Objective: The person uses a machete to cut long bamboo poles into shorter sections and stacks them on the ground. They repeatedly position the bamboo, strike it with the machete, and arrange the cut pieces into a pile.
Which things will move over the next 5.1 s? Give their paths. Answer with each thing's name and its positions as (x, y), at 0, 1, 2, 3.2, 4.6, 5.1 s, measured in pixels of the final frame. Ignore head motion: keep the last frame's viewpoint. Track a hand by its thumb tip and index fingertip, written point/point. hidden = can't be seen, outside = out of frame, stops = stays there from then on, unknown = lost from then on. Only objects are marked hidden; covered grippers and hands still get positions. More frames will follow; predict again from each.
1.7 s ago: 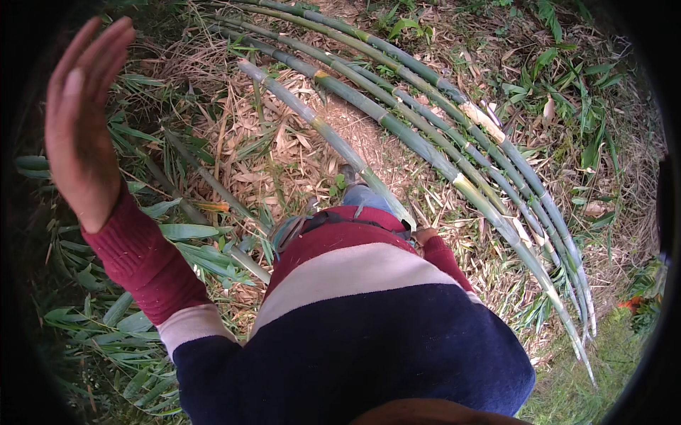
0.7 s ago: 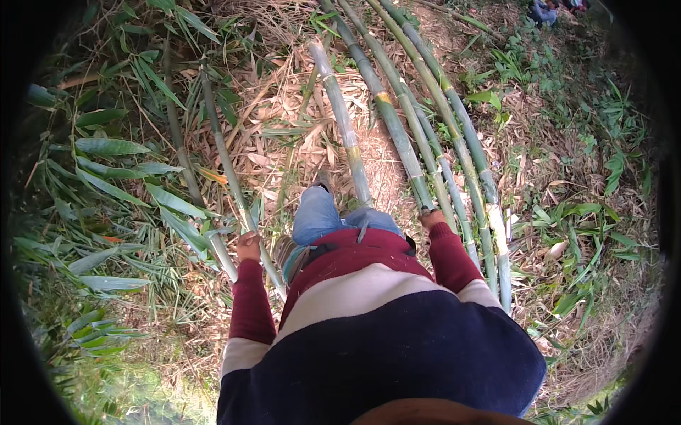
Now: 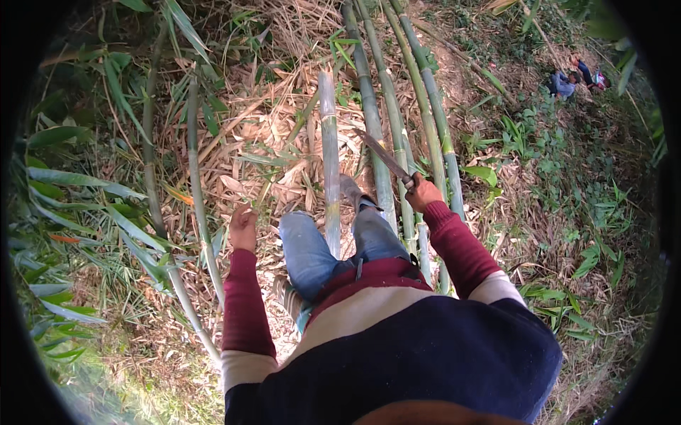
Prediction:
machete with wooden handle: (394, 167) (344, 125) (347, 114) (239, 150) (222, 143) (254, 126)
long green bamboo pole: (199, 202) (199, 202) (199, 202) (199, 202) (199, 202) (221, 194)
left hand: (252, 214)/(246, 204) (301, 243)/(293, 243) (301, 241)/(295, 242) (285, 252)/(278, 250) (218, 221)/(197, 222) (235, 216)/(228, 219)
right hand: (406, 195)/(414, 181) (359, 137)/(358, 134) (364, 111)/(360, 107) (239, 159)/(242, 159) (224, 150)/(226, 152) (260, 132)/(258, 136)

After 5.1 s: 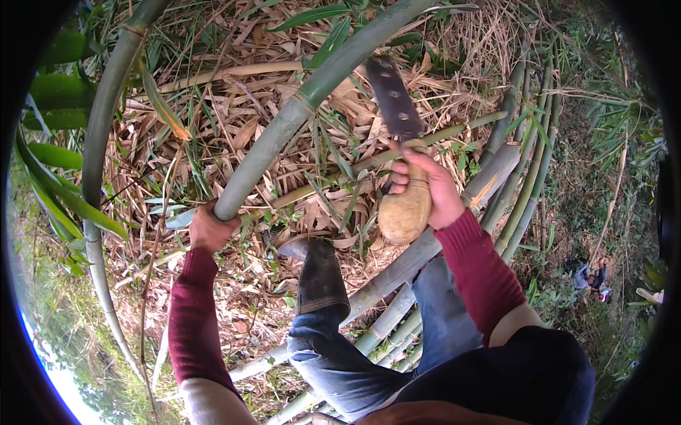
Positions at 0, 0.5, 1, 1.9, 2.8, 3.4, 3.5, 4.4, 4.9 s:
machete with wooden handle: (405, 130) (498, 224) (421, 155) (420, 196) (412, 183) (412, 185) (418, 192) (380, 203) (382, 207)
long green bamboo pole: (243, 183) (314, 234) (332, 256) (319, 279) (295, 286) (301, 283) (304, 283) stops
left hand: (238, 216)/(223, 205) (298, 252)/(288, 248) (323, 268)/(309, 263) (277, 289)/(284, 292) (267, 287)/(270, 287) (271, 287)/(273, 284) (271, 285)/(273, 283) (275, 287)/(278, 287) (275, 287)/(279, 287)
right hand: (409, 155)/(393, 149) (493, 265)/(499, 249) (455, 186)/(452, 155) (466, 207)/(452, 185) (441, 184)/(415, 171) (451, 197)/(430, 182) (453, 194)/(432, 179) (417, 204)/(402, 185) (427, 212)/(407, 191)

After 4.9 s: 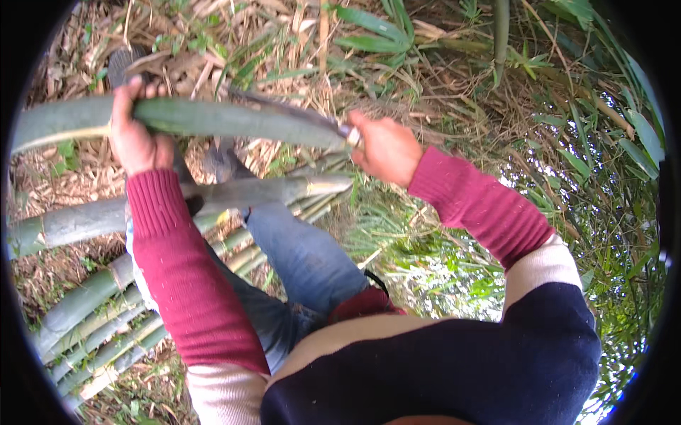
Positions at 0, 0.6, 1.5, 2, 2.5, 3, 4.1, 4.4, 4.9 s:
machete with wooden handle: (322, 122) (345, 131) (339, 153) (359, 143) (337, 150) (362, 144) (348, 139) (350, 145) (364, 147)
long green bamboo pole: (179, 116) (177, 117) (183, 138) (181, 131) stops
left hand: (132, 82)/(132, 89) (133, 84)/(136, 89) (135, 95)/(134, 99) (133, 95)/(134, 99) (123, 108)/(128, 111) (115, 110)/(123, 111) (125, 112)/(130, 113) (131, 105)/(135, 107) (131, 111)/(135, 113)
right hand: (367, 152)/(362, 131) (369, 156)/(363, 137) (371, 164)/(365, 149) (384, 167)/(382, 145) (360, 164)/(354, 147) (384, 172)/(377, 151) (361, 153)/(358, 145) (373, 159)/(368, 149) (383, 179)/(380, 166)

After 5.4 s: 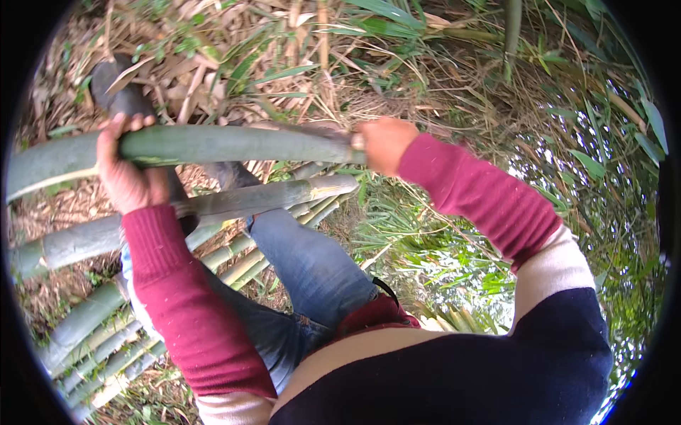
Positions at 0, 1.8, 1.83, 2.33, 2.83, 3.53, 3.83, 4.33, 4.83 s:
machete with wooden handle: (332, 134) (330, 95) (348, 93) (400, 148) (336, 172) (314, 130) (358, 163) (317, 108) (342, 144)
long green bamboo pole: (165, 145) (170, 148) (168, 152) (174, 213) (178, 218) (187, 210) (185, 214) (193, 218) (191, 221)
left hand: (112, 123)/(116, 122) (108, 123)/(113, 132) (107, 128)/(112, 136) (96, 194)/(96, 195) (107, 209)/(103, 205) (115, 209)/(108, 192) (120, 215)/(112, 202) (117, 220)/(111, 208) (112, 222)/(107, 211)
right hand: (369, 151)/(365, 139) (365, 136)/(364, 110) (374, 135)/(375, 111) (418, 177)/(422, 161) (389, 181)/(374, 165) (370, 149)/(359, 136) (400, 167)/(387, 151) (372, 140)/(365, 119) (395, 163)/(387, 145)

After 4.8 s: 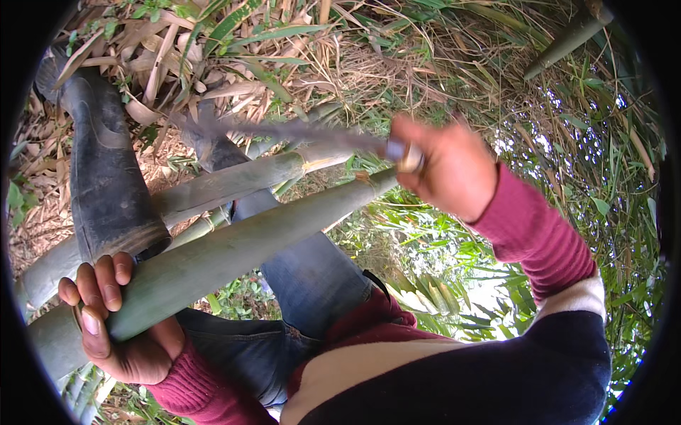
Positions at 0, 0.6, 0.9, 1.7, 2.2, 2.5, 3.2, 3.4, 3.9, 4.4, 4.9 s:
machete with wooden handle: (349, 141) (349, 163) (369, 181) (438, 172) (358, 165) (366, 175) (370, 179) (333, 135) (361, 173) (403, 178) (425, 173)
long green bamboo pole: (172, 283) (177, 279) (185, 293) (178, 284) (184, 280) (179, 283) (188, 291) (187, 274) (193, 285) (201, 284) (201, 282)
left hand: (89, 323)/(76, 299) (99, 323)/(83, 295) (107, 332)/(89, 303) (104, 321)/(86, 296) (95, 309)/(83, 283) (110, 324)/(92, 295) (114, 327)/(94, 294) (112, 319)/(94, 292) (122, 338)/(102, 310) (127, 346)/(107, 318) (121, 326)/(103, 305)
right hand: (411, 172)/(406, 151) (396, 171)/(388, 154) (408, 187)/(400, 170) (462, 172)/(458, 166) (402, 171)/(396, 161) (412, 172)/(404, 160) (409, 177)/(399, 161) (390, 161)/(376, 142) (406, 176)/(399, 163) (430, 175)/(425, 168) (447, 176)/(443, 170)

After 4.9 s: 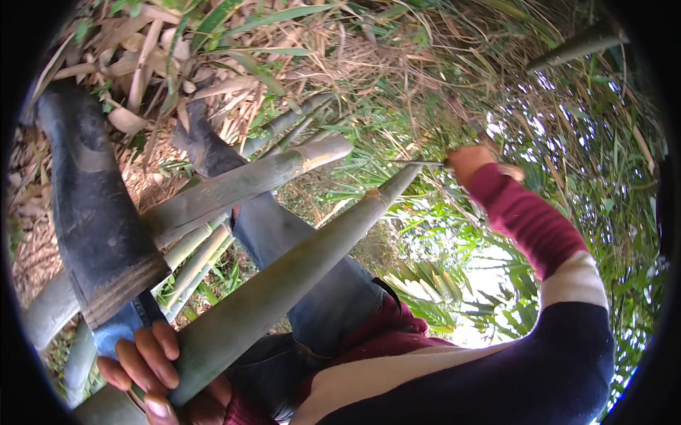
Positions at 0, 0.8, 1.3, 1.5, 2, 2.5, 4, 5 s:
machete with wooden handle: (434, 164) (437, 147) (391, 166) (393, 165) (413, 169) (427, 135) (435, 141) (407, 163)
long green bamboo pole: (223, 331) (148, 205) (113, 90) (116, 77) hidden hidden hidden hidden
right hand: (457, 166)/(452, 160) (427, 168)/(423, 165) (385, 193)/(378, 184) (391, 193)/(381, 182) (414, 175)/(403, 169) (435, 155)/(416, 139) (436, 162)/(420, 141) (401, 189)/(387, 148)

